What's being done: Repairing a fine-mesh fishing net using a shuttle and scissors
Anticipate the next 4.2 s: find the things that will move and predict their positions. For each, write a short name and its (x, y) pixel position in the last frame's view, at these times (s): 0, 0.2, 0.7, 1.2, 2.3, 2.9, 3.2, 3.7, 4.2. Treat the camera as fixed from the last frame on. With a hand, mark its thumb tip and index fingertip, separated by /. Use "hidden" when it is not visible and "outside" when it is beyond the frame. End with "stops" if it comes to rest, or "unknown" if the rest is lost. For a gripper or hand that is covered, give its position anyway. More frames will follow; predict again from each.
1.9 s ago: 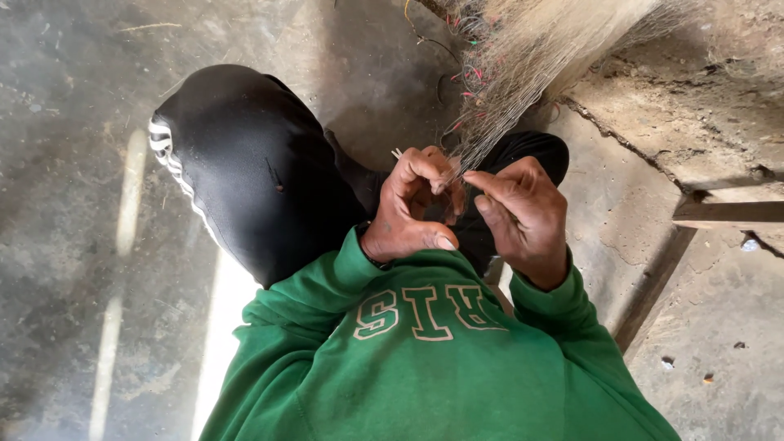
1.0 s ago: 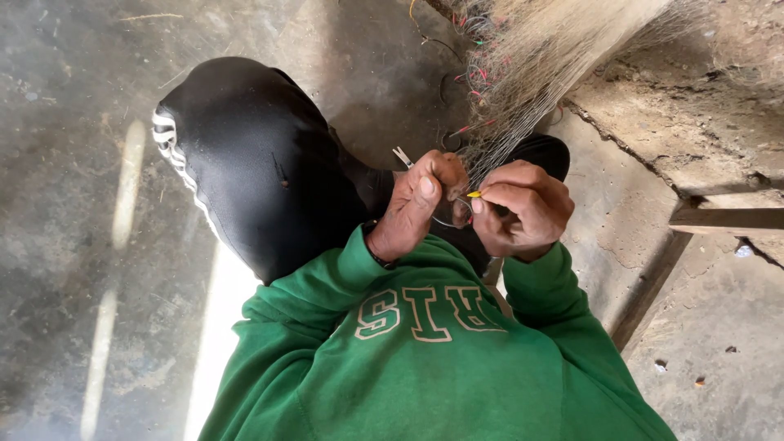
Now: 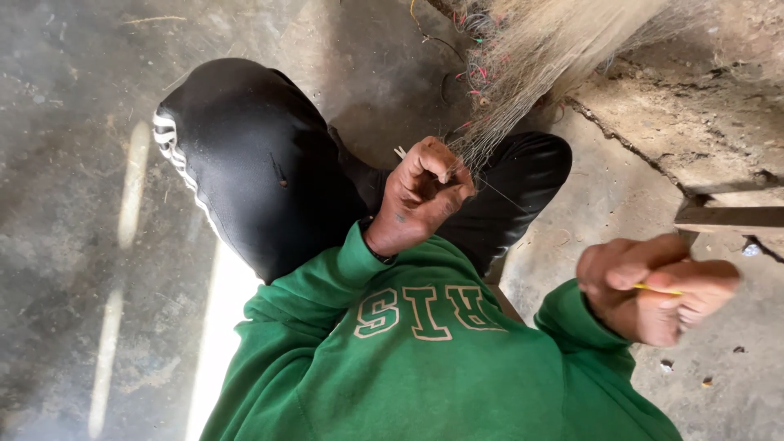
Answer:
yellow netting shuttle: (659, 290) (770, 316) (612, 239) (517, 192) (513, 194) (669, 270) (514, 213) (503, 206) (485, 194)
fine-mesh fishing net: (545, 55) (552, 58) (553, 65) (553, 66) (552, 70) stops
left hand: (466, 187)/(442, 186) (466, 187)/(442, 188) (477, 199)/(457, 180) (477, 194)/(459, 194) (458, 193)/(444, 170) (458, 190)/(442, 181) (460, 192)/(448, 175) (462, 197)/(449, 182) (471, 205)/(454, 198)
right hand: (662, 285)/(668, 287) (782, 335)/(756, 310) (538, 185)/(514, 193) (514, 195)/(508, 192) (491, 210)/(487, 204) (659, 257)/(640, 237) (514, 217)/(511, 204) (505, 205)/(502, 200) (484, 198)/(488, 185)

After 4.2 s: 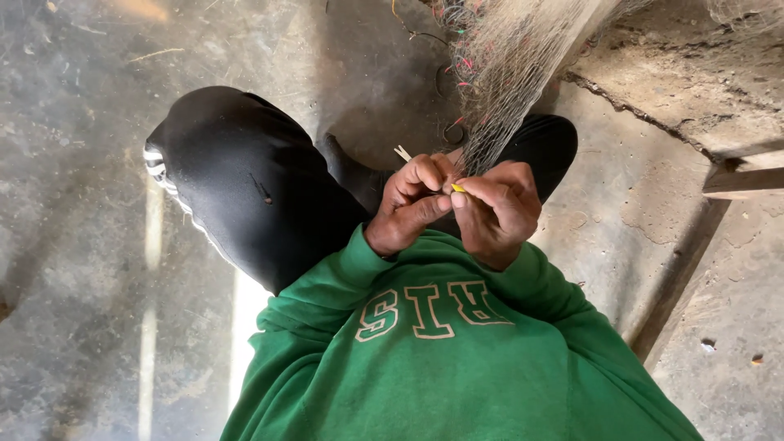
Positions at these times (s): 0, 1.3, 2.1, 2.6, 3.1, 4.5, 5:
yellow netting shuttle: (461, 189) (613, 256) (495, 310) (478, 184) (471, 189) (680, 250) (548, 241)
fine-mesh fishing net: (519, 59) (523, 70) (521, 68) (513, 69) (510, 68) (503, 68) (500, 70)
left hand: (450, 201)/(433, 195) (469, 199)/(441, 204) (481, 211)/(462, 204) (449, 182)/(456, 192) (448, 183)/(455, 192) (444, 185)/(445, 183) (459, 195)/(433, 194)
right hand: (459, 193)/(463, 179) (622, 257)/(610, 246) (507, 309)/(492, 303) (488, 171)/(490, 185) (481, 174)/(483, 187) (666, 243)/(654, 242) (519, 252)/(507, 238)

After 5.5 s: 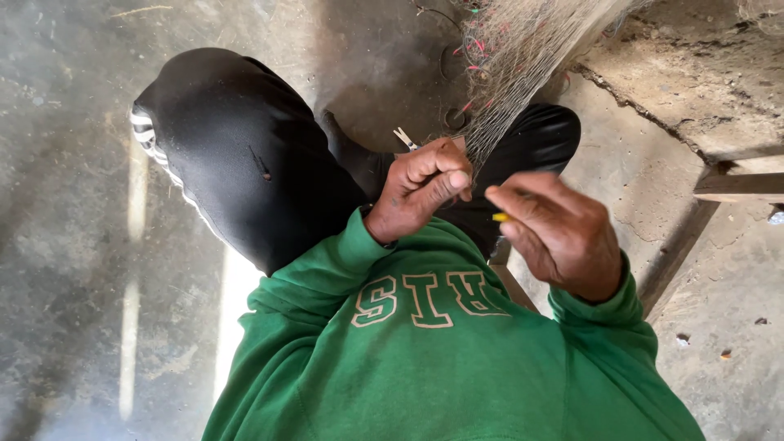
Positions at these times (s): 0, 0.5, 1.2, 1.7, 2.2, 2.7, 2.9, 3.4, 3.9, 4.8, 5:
yellow netting shuttle: (501, 217) (488, 176) (455, 180) (533, 185) (475, 246) (482, 181) (479, 190) (492, 197) (747, 195) (546, 199) (532, 203)
fine-mesh fishing net: (529, 51) (525, 53) (530, 55) (527, 50) (530, 50) (524, 54) (526, 54) (527, 56) (542, 51) stops
left hand: (466, 177)/(469, 185) (459, 170)/(464, 184) (466, 167)/(475, 178) (459, 158)/(461, 167) (479, 190)/(458, 183) (473, 188)/(456, 184) (473, 189)/(461, 177) (480, 186)/(468, 184) (476, 181)/(456, 179) (452, 156)/(436, 142) (446, 149)/(428, 129)
right hand: (504, 224)/(485, 196) (494, 171)/(498, 174) (466, 181)/(463, 170) (525, 193)/(521, 181) (467, 252)/(459, 224) (488, 178)/(492, 178) (476, 194)/(482, 180) (500, 213)/(498, 200) outside/(734, 168) (566, 178)/(553, 182) (549, 183)/(538, 189)

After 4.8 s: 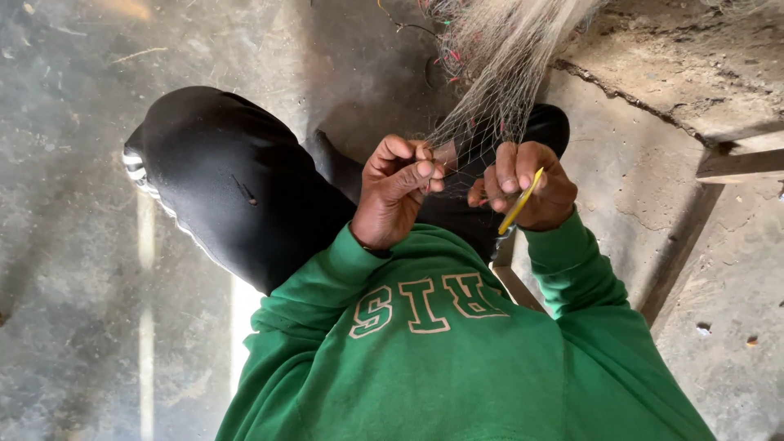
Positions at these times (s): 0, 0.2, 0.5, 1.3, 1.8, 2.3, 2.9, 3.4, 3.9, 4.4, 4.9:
yellow netting shuttle: (521, 202) (509, 207) (502, 206) (502, 206) (497, 208) (493, 205) (494, 205) (494, 202) (491, 202) (494, 201) (592, 251)
left hand: (428, 168)/(411, 155) (421, 162)/(403, 144) (421, 167)/(410, 137) (416, 174)/(404, 129) (432, 173)/(422, 135) (416, 170)/(412, 131) (436, 166)/(419, 142) (413, 149)/(399, 137) (419, 142)/(407, 133) (438, 177)/(423, 154) (428, 177)/(421, 155)
right hand: (537, 180)/(526, 185) (522, 186)/(513, 193) (512, 188)/(503, 194) (511, 190)/(500, 195) (503, 194)/(493, 197) (499, 191)/(489, 193) (498, 192)/(488, 194) (496, 189)/(487, 191) (491, 190)/(483, 192) (500, 190)/(490, 191) (601, 244)/(579, 246)

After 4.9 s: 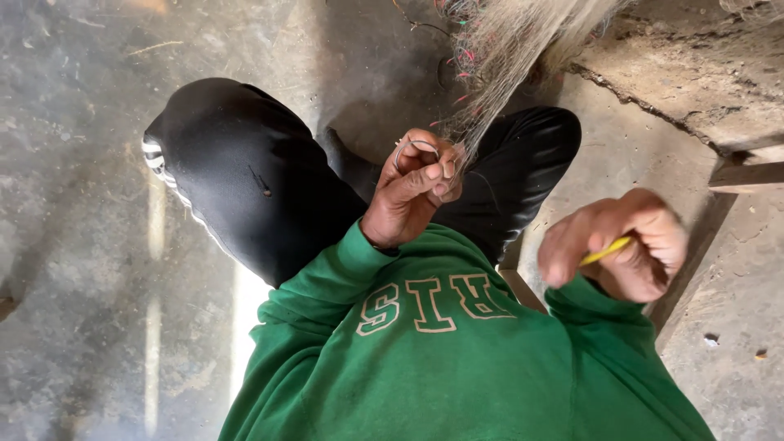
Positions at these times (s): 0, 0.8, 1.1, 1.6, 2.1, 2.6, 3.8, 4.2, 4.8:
yellow netting shuttle: (605, 251) (449, 227) (465, 155) (466, 160) (503, 267) (489, 382) (453, 175) (455, 180) (472, 191)
left hand: (440, 175)/(434, 153) (421, 160)/(416, 139) (401, 148)/(415, 135) (398, 141)/(424, 134) (434, 161)/(433, 137) (454, 183)/(416, 159) (389, 167)/(430, 148) (388, 162)/(434, 152) (441, 174)/(445, 157)
right hand: (615, 245)/(592, 247) (461, 230)/(455, 235) (472, 155)/(469, 155) (462, 156)/(472, 157) (493, 259)/(486, 261) (485, 363)/(484, 367) (454, 175)/(461, 171) (454, 178)/(459, 173) (491, 205)/(489, 189)

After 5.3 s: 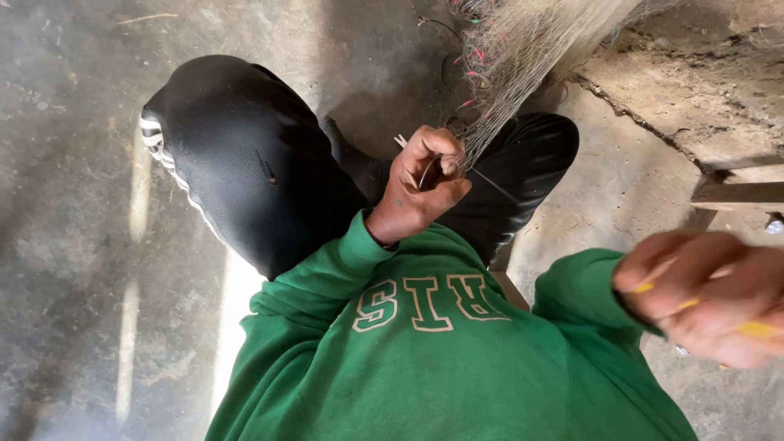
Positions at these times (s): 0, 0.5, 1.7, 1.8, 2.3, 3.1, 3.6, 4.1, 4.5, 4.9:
yellow netting shuttle: (698, 306) hidden (460, 170) (454, 170) (724, 270) (497, 256) (484, 203) (483, 191) (485, 203) (479, 189)
fine-mesh fishing net: (534, 51) (525, 39) (527, 34) (530, 34) (527, 42) (525, 51) (527, 67) (526, 68) (522, 65) (520, 65)
left hand: (469, 180)/(449, 169) (470, 209)/(422, 164) (440, 137)/(463, 153) (443, 134)/(462, 148) (446, 174)/(440, 147) (434, 187)/(428, 145) (442, 197)/(437, 143) (457, 200)/(450, 160) (461, 193)/(450, 149) (462, 200)/(456, 163)
right hand: outside/(748, 329) (498, 260)/(491, 269) (452, 171)/(465, 163) (451, 167)/(461, 163) (731, 296)/(711, 262) (501, 259)/(488, 255) (494, 204)/(477, 181) (491, 194)/(479, 183) (492, 205)/(482, 185) (488, 191)/(474, 172)

